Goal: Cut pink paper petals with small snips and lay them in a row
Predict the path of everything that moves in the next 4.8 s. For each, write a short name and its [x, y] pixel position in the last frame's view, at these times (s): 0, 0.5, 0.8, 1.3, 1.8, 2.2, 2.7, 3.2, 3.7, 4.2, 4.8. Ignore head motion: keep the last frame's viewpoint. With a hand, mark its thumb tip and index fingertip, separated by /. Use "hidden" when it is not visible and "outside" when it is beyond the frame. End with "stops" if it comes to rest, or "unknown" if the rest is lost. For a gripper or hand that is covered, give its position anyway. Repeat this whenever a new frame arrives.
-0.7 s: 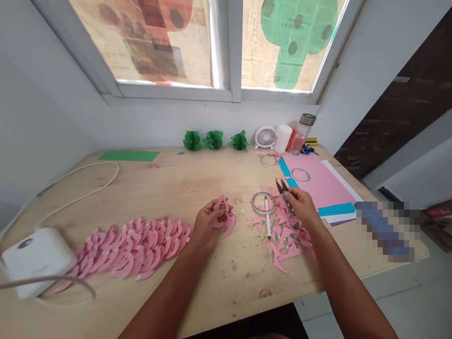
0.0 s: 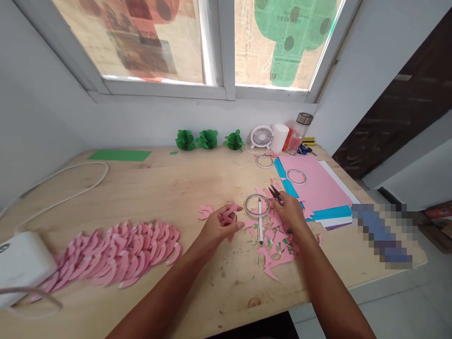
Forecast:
small thread snips: [278, 196] [272, 197] [275, 194] [265, 200] [264, 201] [273, 196] [265, 201] [272, 196] [265, 202] [270, 198] [271, 198]
thin roll of white tape: [256, 205] [254, 204] [249, 202] [249, 200] [251, 202] stops
pink paper petal: [230, 213] [249, 215] [238, 211] [229, 207] [233, 209] stops
left hand: [243, 223]/[243, 212] [250, 219]/[254, 220] [248, 213]/[247, 212] [244, 208]/[239, 206] [249, 211]/[245, 209] [254, 216]/[250, 214] [251, 214]/[248, 212] [252, 214]/[249, 212] stops
right hand: [273, 200]/[274, 200] [268, 201]/[268, 203] [269, 198]/[268, 199] [260, 203]/[255, 193] [257, 207]/[252, 197] [267, 197]/[262, 190] [258, 207]/[253, 195] [267, 198]/[262, 189] [259, 206]/[253, 194] [264, 201]/[260, 189] [265, 200]/[259, 192]

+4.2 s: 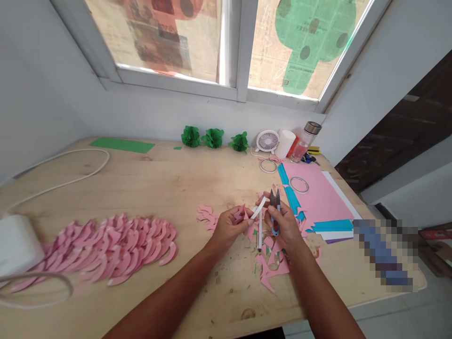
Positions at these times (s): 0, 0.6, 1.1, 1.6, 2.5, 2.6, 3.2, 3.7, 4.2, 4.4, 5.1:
small thread snips: [275, 206] [277, 206] [273, 207] [272, 209] [270, 210] [270, 210] [273, 206] [267, 213] [265, 215] [263, 219] [271, 212]
thin roll of white tape: [258, 208] [258, 210] [255, 208] [255, 210] [254, 211] [254, 211] [254, 206] [250, 203] [249, 203] [249, 204] [256, 209]
right hand: [268, 208]/[264, 195] [270, 207]/[263, 198] [266, 210]/[260, 197] [264, 211]/[257, 201] [262, 213]/[255, 204] [262, 213]/[255, 204] [266, 208]/[262, 198] [256, 215]/[256, 214] [255, 217]/[256, 221] [255, 218]/[255, 222] [258, 214]/[259, 218]

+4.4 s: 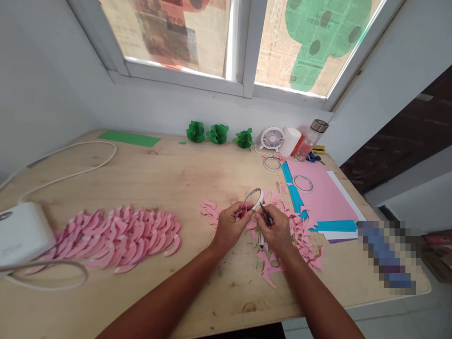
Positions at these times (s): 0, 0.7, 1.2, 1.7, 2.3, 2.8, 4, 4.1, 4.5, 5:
small thread snips: [267, 216] [275, 210] [277, 208] [266, 204] [264, 210] stops
right hand: [259, 215]/[259, 218] [263, 211]/[262, 214] [266, 209]/[266, 213] [269, 206]/[259, 215] [258, 213]/[256, 217] [258, 212]/[256, 218] [256, 215]/[257, 220] stops

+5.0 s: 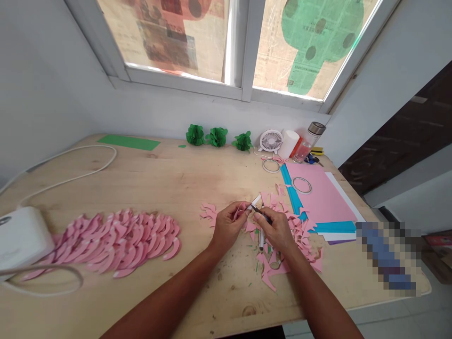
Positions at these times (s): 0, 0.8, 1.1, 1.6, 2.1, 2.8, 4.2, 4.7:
small thread snips: [261, 213] [268, 211] [267, 214] [270, 214] [273, 213] [263, 213] stops
left hand: [252, 212]/[252, 208] [252, 213]/[253, 209] [256, 217]/[256, 213] [256, 218]/[257, 216] stops
right hand: [256, 215]/[258, 224] [259, 213]/[260, 213] [257, 217]/[258, 214] [262, 215]/[263, 218] [266, 212]/[265, 206] [257, 216]/[257, 217] stops

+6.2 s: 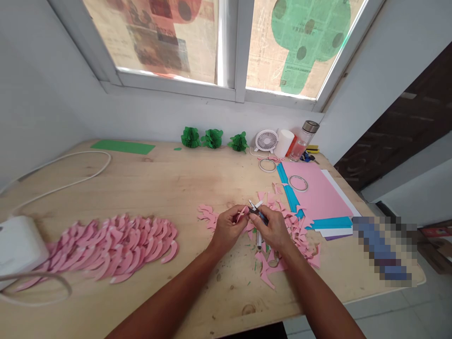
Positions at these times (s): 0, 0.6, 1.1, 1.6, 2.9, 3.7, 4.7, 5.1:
small thread snips: [258, 213] [257, 213] [256, 213] [256, 213] [256, 213] [271, 204] [257, 213] [247, 220]
thin roll of white tape: [256, 205] [255, 205] [253, 203] [252, 203] [252, 203] [253, 207] [254, 220] [254, 220]
pink paper petal: [241, 214] [241, 214] [237, 211] [236, 211] [237, 208] [244, 216] [226, 206] [224, 209]
left hand: [250, 218]/[250, 214] [251, 218]/[251, 214] [249, 213]/[248, 209] [249, 213]/[247, 210] [248, 213]/[246, 211] [251, 217]/[253, 216] [241, 210]/[240, 206] [236, 215]/[237, 212]
right hand: [251, 217]/[255, 222] [252, 216]/[255, 220] [251, 217]/[254, 221] [250, 217]/[255, 223] [252, 216]/[255, 222] [266, 206]/[268, 212] [253, 216]/[257, 215] [245, 225]/[249, 221]

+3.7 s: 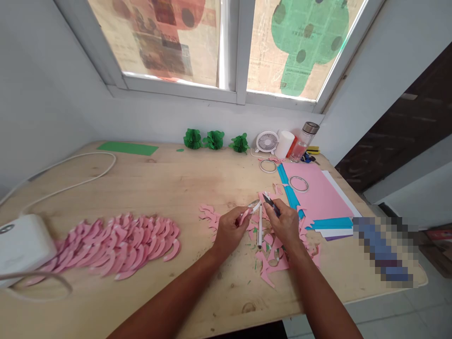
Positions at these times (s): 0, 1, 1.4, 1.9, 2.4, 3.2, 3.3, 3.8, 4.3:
small thread snips: [271, 203] [257, 213] [248, 219] stops
thin roll of white tape: [253, 206] [253, 218] stops
pink paper petal: [244, 215] [227, 205] [224, 208] [226, 212] [228, 214] [224, 212] [223, 212] [228, 216] [227, 213]
left hand: [251, 216]/[253, 216] [241, 209]/[241, 206] [237, 214]/[238, 212] [237, 217]/[237, 218] [237, 218]/[236, 221] [235, 217]/[236, 214] [236, 219]/[237, 214] [236, 221]/[238, 216] [236, 219]/[237, 213]
right hand: [266, 205]/[268, 212] [253, 216]/[257, 214] [245, 224]/[249, 220] [242, 228]/[250, 227] stops

